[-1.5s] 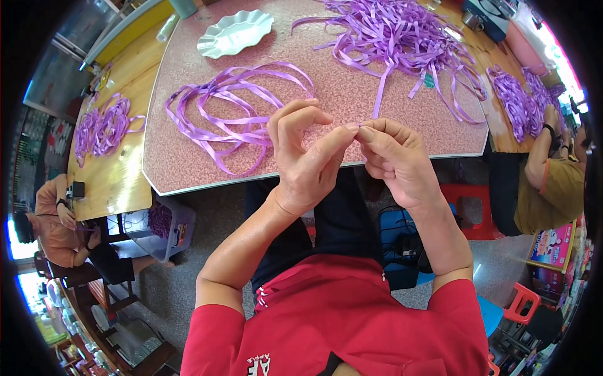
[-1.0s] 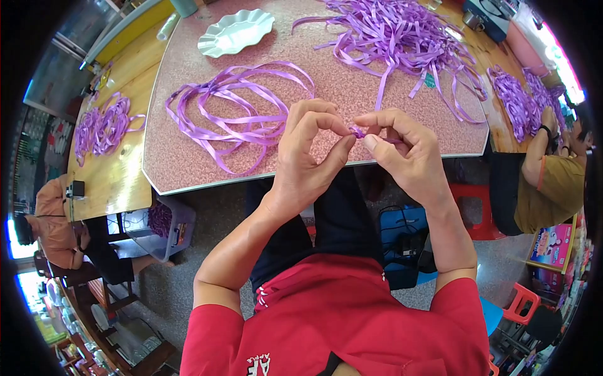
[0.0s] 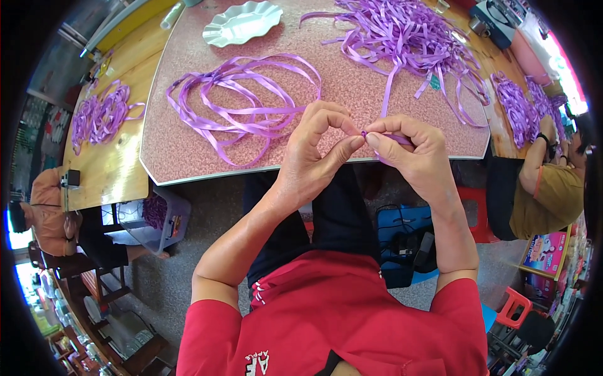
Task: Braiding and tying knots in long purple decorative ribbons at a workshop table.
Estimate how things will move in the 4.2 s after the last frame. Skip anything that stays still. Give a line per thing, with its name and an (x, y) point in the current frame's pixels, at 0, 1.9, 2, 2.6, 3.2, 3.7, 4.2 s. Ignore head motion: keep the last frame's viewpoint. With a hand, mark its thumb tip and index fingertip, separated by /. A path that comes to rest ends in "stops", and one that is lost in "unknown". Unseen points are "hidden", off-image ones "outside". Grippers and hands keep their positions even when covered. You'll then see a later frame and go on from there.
purple satin ribbon: (373, 136) (380, 131) (380, 131) (386, 119) (391, 124) (455, 140) (413, 103)
left hand: (360, 144)/(352, 134) (354, 148)/(354, 136) (352, 149)/(352, 135) (352, 161)/(342, 155) (336, 188)/(323, 200) (401, 135)/(402, 125) (309, 92)/(308, 84)
right hand: (373, 138)/(369, 133) (374, 144)/(376, 148) (374, 144)/(376, 148) (368, 152)/(371, 153) (355, 174)/(362, 171) (543, 153)/(531, 158) (520, 122)/(512, 115)

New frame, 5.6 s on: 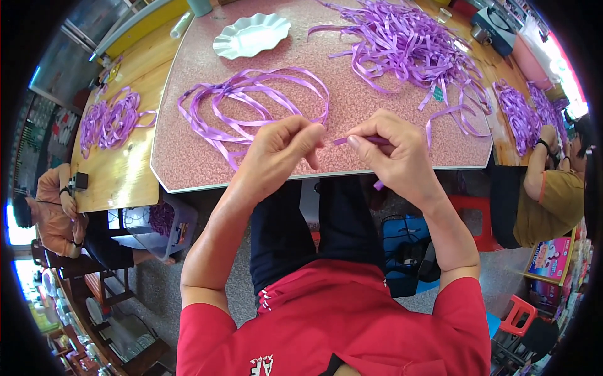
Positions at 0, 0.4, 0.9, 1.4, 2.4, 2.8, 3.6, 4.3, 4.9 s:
purple satin ribbon: (369, 140) (381, 148) (380, 150) (366, 144) (362, 139) (359, 145) (362, 142) (362, 141) (364, 146)
left hand: (325, 133)/(324, 147) (349, 136)/(347, 164) (349, 134)/(350, 163) (349, 150)/(348, 153) (358, 152)/(352, 146) (346, 125)/(356, 129) (357, 146)/(354, 143) stops
right hand: (354, 145)/(351, 139) (360, 147)/(359, 142) (365, 151)/(363, 145) (380, 141)/(371, 132) (367, 142)/(358, 140) (369, 148)/(369, 141) (371, 142)/(371, 140) (373, 145)/(363, 141) (370, 150)/(365, 142)

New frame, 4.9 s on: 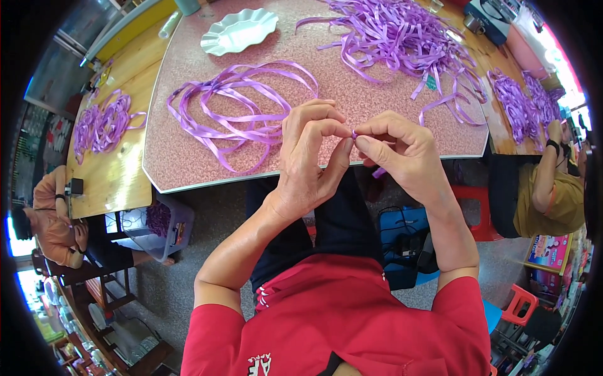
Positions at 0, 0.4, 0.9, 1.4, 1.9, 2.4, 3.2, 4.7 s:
purple satin ribbon: (355, 136) (384, 139) (382, 175) (320, 168) (355, 97) (336, 117) (349, 140) (324, 106)
left hand: (344, 139)/(344, 131) (348, 140)/(344, 131) (349, 147)/(353, 128) (303, 175)/(300, 172) (247, 146)/(251, 138) (299, 111)/(303, 102) (339, 146)/(338, 134) (154, 124)/(157, 130)
right hand: (361, 140)/(356, 132) (362, 141)/(355, 129) (363, 143)/(357, 138) (338, 174)/(346, 167) (365, 107)/(372, 109) (352, 133)/(341, 126) (357, 147)/(350, 138) (468, 131)/(463, 128)

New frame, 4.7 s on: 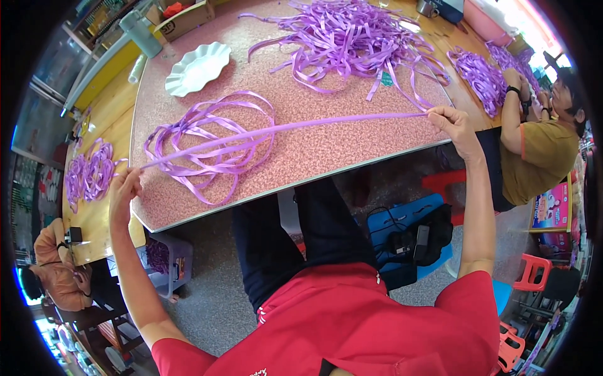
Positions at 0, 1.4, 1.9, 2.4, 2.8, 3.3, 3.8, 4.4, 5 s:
purple satin ribbon: (281, 128) (349, 128) (275, 112) (325, 143) (317, 160) (311, 168) (313, 164) (314, 156) (319, 159)
left hand: (135, 170)/(139, 176) (303, 112)/(329, 85) (162, 127)/(177, 106) (298, 165)/(314, 151) (316, 172)/(315, 169) (301, 162)/(312, 157) (304, 160)/(311, 154) (310, 166)/(313, 158) (317, 175)/(313, 168)
right hand: (431, 117)/(427, 115) (422, 152)/(416, 131) (491, 136)/(484, 125) (356, 159)/(341, 142) (315, 168)/(306, 157) (324, 158)/(316, 146) (331, 158)/(323, 139) (324, 161)/(323, 147) (332, 167)/(324, 162)

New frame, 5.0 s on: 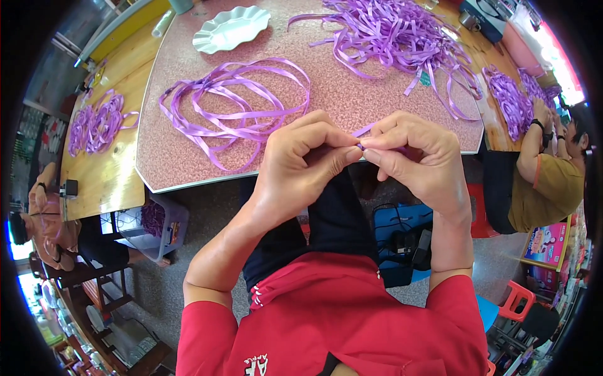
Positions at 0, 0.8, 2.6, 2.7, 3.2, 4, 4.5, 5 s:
purple satin ribbon: hidden hidden (362, 78) (389, 88) (380, 125) (409, 94) (364, 131) (392, 103)
left hand: (356, 157)/(353, 149) (360, 147)/(360, 130) (349, 88)/(355, 74) (357, 93)/(361, 88) (355, 126)/(356, 115) (353, 115)/(345, 147) (344, 139)/(344, 140) (340, 139)/(342, 130)
right hand: (374, 152)/(369, 145) (376, 140)/(369, 125) (374, 83)/(375, 78) (414, 92)/(412, 91) (369, 125)/(362, 97) (360, 130)/(359, 124) (381, 124)/(370, 111) (360, 129)/(355, 133)

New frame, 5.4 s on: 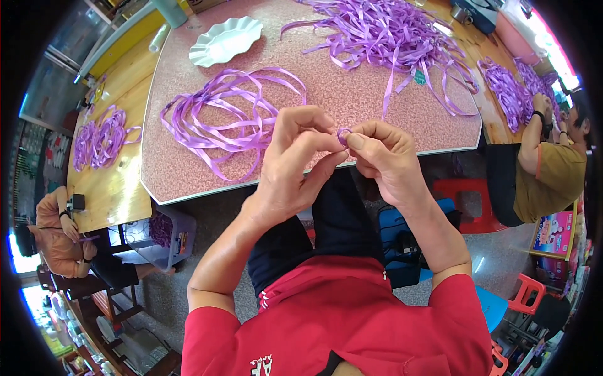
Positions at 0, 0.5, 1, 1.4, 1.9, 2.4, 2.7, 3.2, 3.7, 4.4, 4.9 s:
purple satin ribbon: (345, 134) (348, 163) (348, 140) (349, 138) (352, 130) (347, 133) (352, 132) (383, 96) (355, 121) (355, 122) (365, 132)
left hand: (341, 156)/(336, 149) (331, 135)/(345, 143) (342, 146)/(340, 138) (345, 143)/(338, 135) (343, 148)/(337, 137) (339, 138)/(340, 132) (347, 139)/(343, 134) (340, 135)/(353, 121) (344, 128)/(343, 122) (346, 129)/(344, 124) (338, 126)/(335, 120)
right hand: (352, 137)/(347, 141) (357, 156)/(356, 154) (356, 146)/(360, 138) (357, 144)/(356, 143) (360, 130)/(355, 130) (356, 136)/(355, 135) (359, 132)/(352, 133) (370, 119)/(358, 122) (369, 120)/(356, 119) (368, 131)/(361, 124) (357, 137)/(355, 122)

